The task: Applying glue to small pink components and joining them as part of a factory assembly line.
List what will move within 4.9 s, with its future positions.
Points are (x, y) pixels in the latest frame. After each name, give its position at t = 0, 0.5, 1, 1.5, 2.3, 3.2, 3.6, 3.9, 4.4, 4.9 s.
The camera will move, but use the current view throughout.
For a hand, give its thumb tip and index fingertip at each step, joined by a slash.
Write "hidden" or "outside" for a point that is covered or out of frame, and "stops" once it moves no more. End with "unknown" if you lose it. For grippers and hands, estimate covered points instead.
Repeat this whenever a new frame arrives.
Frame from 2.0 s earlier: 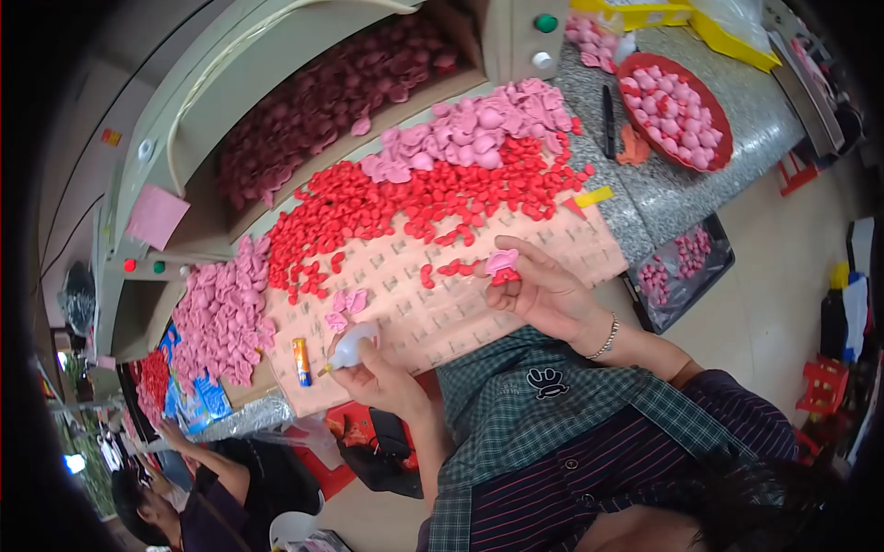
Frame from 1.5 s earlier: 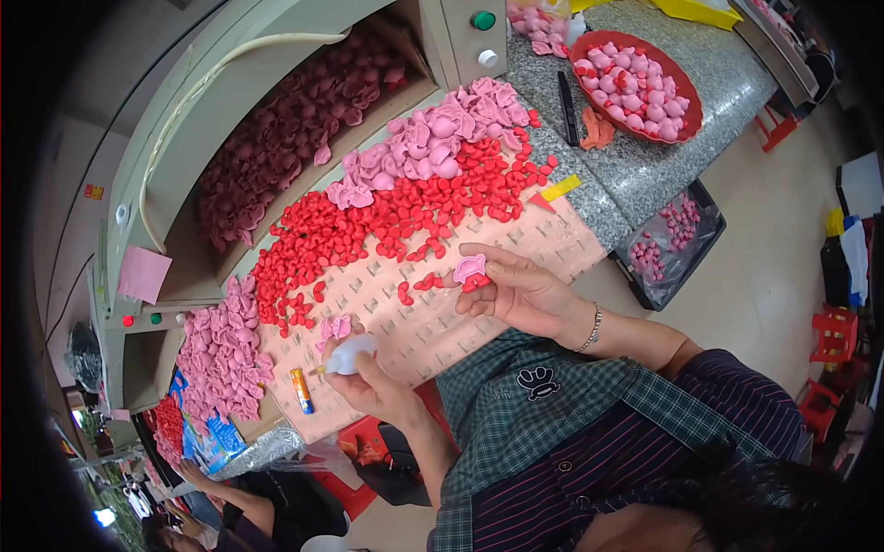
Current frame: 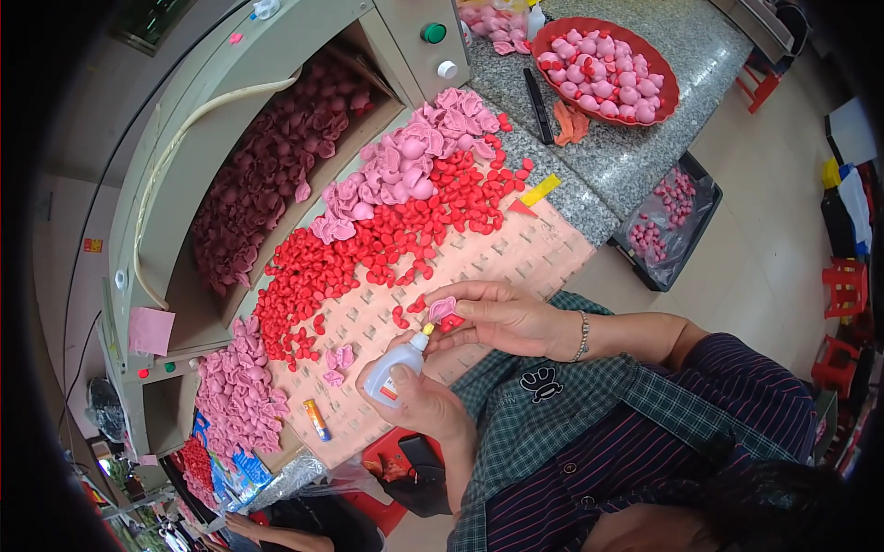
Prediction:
left hand: (396, 364)/(383, 355) (392, 361)/(382, 350) (391, 360)/(381, 352) (389, 360)/(376, 342) (382, 359)/(374, 348) (378, 361)/(377, 351) (377, 365)/(368, 356) (377, 366)/(369, 356) (381, 366)/(370, 359) (386, 369)/(371, 366)

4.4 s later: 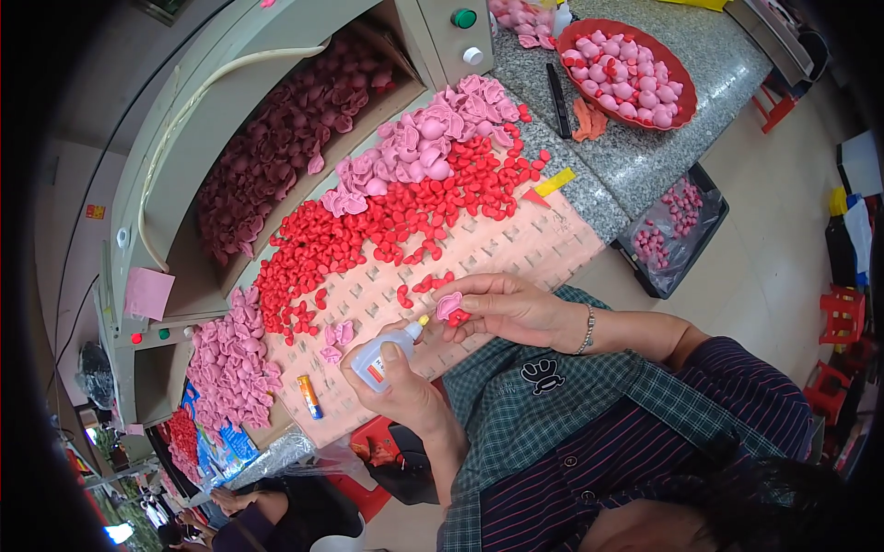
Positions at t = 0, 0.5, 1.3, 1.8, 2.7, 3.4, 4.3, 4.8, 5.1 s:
small glue bottle with yellow nozzle: (383, 356) (385, 362) (392, 366) (400, 364) (405, 358) (404, 358) (408, 354) (414, 350) (415, 347)
pink toy shell with red feet: (452, 308) (453, 304) (453, 293) (454, 286) stops
left hand: (382, 344)/(371, 336) (387, 347)/(371, 343) (399, 350)/(375, 352) (396, 360)/(386, 348) (407, 348)/(388, 346) (406, 347)/(388, 346) (404, 351)/(397, 335) (412, 342)/(400, 331) (414, 341)/(403, 330)

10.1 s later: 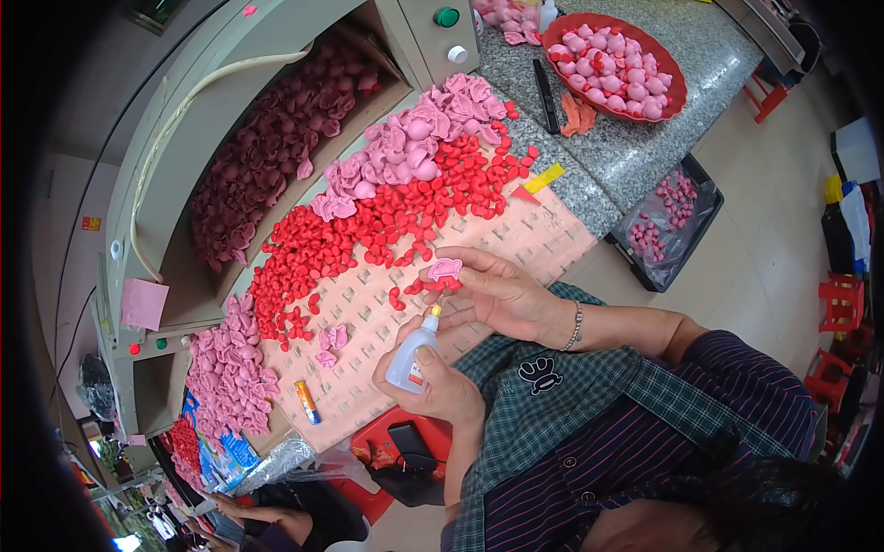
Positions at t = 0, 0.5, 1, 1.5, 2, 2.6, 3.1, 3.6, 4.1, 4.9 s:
small glue bottle with yellow nozzle: (413, 356) (375, 350) (387, 333) (406, 303) stops
pink toy shell with red feet: (446, 273) (449, 278) (465, 271) (469, 255) (472, 269) (461, 308) (445, 343) (441, 358) (445, 364) (433, 369)
pink toy half shell: (326, 357) (326, 357) (326, 357) (326, 357) (324, 355) (329, 375) (341, 376) (430, 367) (436, 366) (423, 364)
left hand: (417, 347)/(398, 344) (374, 353)/(372, 330) (405, 328)/(378, 326) (429, 300)/(401, 292) (361, 348)/(329, 350) (332, 378)/(318, 377) (351, 383)/(330, 370) (433, 378)/(411, 350) (434, 378)/(433, 352) (430, 381)/(423, 366)
right hand: (466, 271)/(436, 254) (470, 274)/(440, 255) (482, 266)/(452, 250) (485, 252)/(459, 229) (490, 263)/(462, 244) (479, 298)/(447, 288) (458, 332)/(429, 334) (450, 340)/(430, 354) (449, 342)/(433, 362) (443, 361)/(417, 363)

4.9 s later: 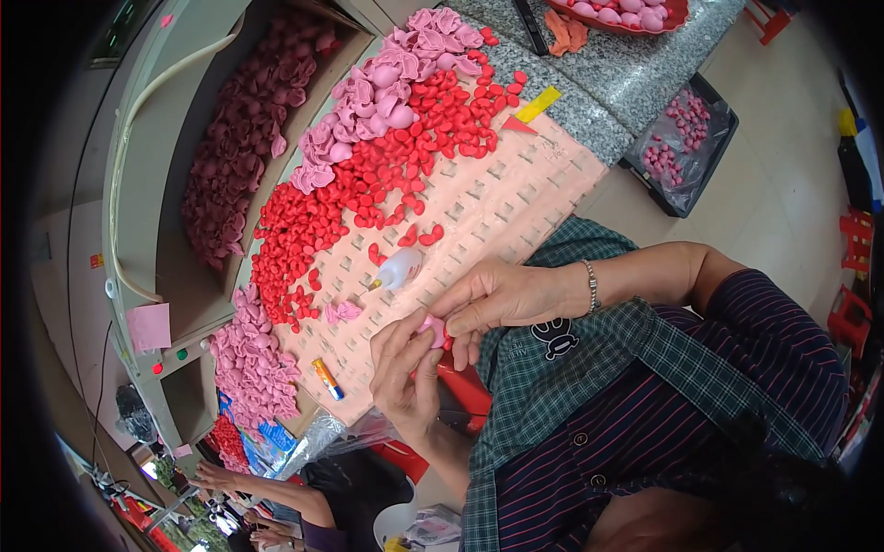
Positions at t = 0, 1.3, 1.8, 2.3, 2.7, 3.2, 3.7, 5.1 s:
pink toy shell with red feet: (442, 334) (434, 335) (443, 338) (452, 340) (453, 350) (445, 343) (435, 349) (438, 330)
pink toy half shell: (431, 330) (427, 330) (433, 342) (442, 345) hidden hidden hidden (430, 326)
left hand: (440, 347)/(430, 332) (444, 325)/(414, 322) (462, 336)/(427, 328) (460, 346)/(432, 332) (452, 359)/(435, 354) (438, 348)/(429, 352) (425, 353)/(426, 350) (431, 343)/(426, 340)
right hand: (451, 325)/(424, 329) (458, 328)/(428, 307) (458, 335)/(421, 331) (460, 346)/(439, 335) (462, 363)/(434, 348) (453, 351)/(435, 338) (450, 347)/(425, 348) (455, 330)/(434, 325)

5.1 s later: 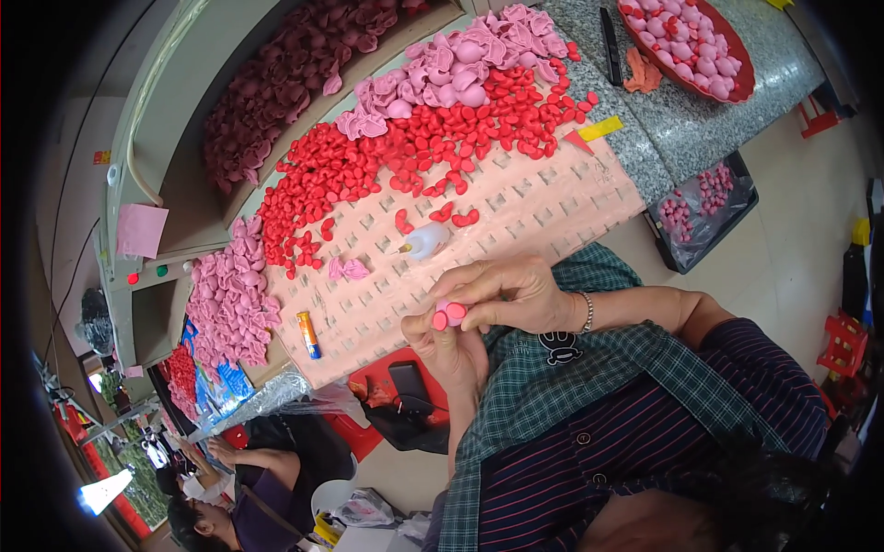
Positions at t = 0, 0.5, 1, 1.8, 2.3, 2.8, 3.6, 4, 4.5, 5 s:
pink toy shell with red feet: (449, 313) (457, 303) (461, 306) (469, 295) (469, 290) (468, 281) (471, 276) (477, 273) (464, 289) (455, 295)
pink toy half shell: (442, 306) (450, 298) (453, 298) (463, 291) (462, 286) (462, 279) (463, 277) (468, 275) (457, 285) (461, 292)
left hand: (438, 325)/(432, 320) (446, 314)/(439, 311) (472, 313)/(442, 299) (475, 304)/(451, 290) (473, 298)/(454, 286) (473, 295)/(451, 282) (463, 296)/(456, 289) (469, 293)/(462, 286) (479, 298)/(451, 281) (447, 307)/(437, 286)
right hand: (466, 317)/(450, 306) (472, 311)/(460, 294) (475, 310)/(459, 297) (475, 301)/(456, 283) (477, 294)/(457, 276) (478, 290)/(457, 269) (481, 287)/(457, 264) (486, 287)/(463, 261) (478, 290)/(455, 275) (474, 301)/(457, 286)

